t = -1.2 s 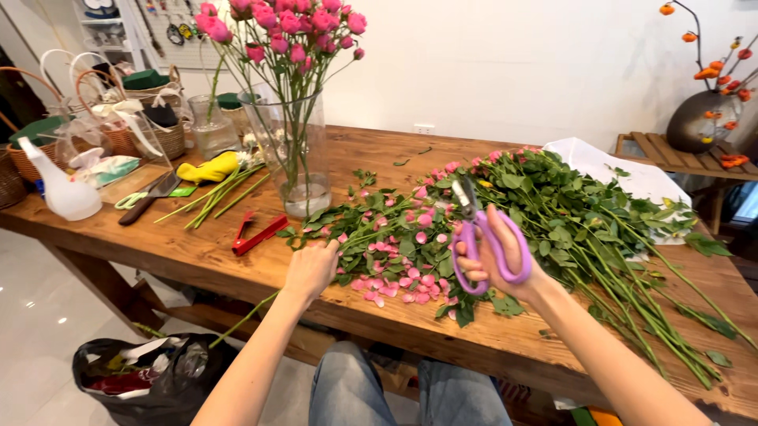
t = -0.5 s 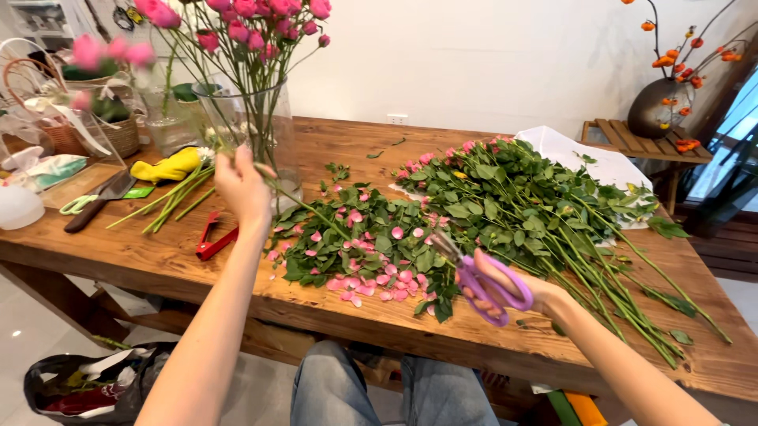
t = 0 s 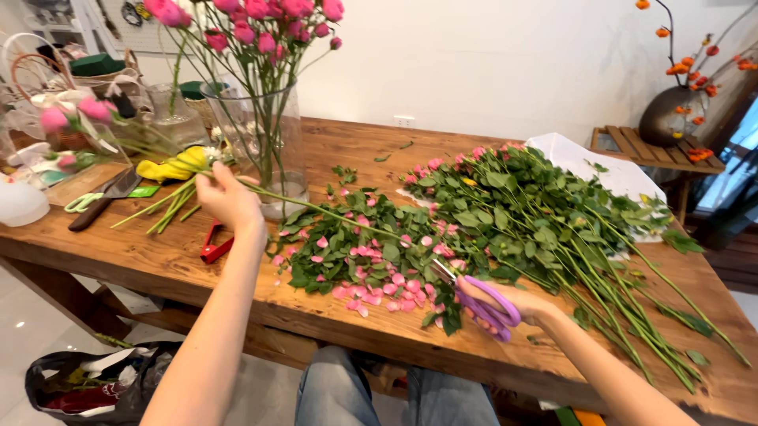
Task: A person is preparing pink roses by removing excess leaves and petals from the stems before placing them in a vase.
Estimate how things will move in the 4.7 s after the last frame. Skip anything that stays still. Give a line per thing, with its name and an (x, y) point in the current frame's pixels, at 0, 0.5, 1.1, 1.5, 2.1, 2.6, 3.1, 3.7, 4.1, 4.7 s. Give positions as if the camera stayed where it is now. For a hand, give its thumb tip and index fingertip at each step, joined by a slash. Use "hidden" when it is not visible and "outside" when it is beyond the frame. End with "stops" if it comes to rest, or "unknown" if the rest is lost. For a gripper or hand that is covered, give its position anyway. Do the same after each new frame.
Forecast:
purple-handled scissors: (476, 297) (432, 246) (394, 241) stops
single stem of pink spray roses: (237, 185) (59, 57) outside outside (228, 80) (218, 90) hidden hidden hidden hidden
bunch of pink roses: (258, 83) (258, 83) (258, 83) (268, 56) (281, 48) (284, 66) (278, 59) (240, 64) (240, 64) hidden
left hand: (217, 165)/(222, 168) (19, 34)/(36, 42) outside outside (242, 75)/(235, 54) (237, 103)/(199, 74) (294, 85)/(239, 29) (219, 88)/(188, 70) (240, 175)/(252, 162) (360, 253)/(363, 250)
right hand: (457, 278)/(467, 316) (415, 253)/(414, 241) (297, 166)/(297, 157) (213, 85)/(202, 87) (256, 74)/(244, 53) (291, 103)/(303, 99) (275, 86)/(281, 59) (290, 96)/(283, 96) (376, 170)/(368, 167) (430, 254)/(424, 252)

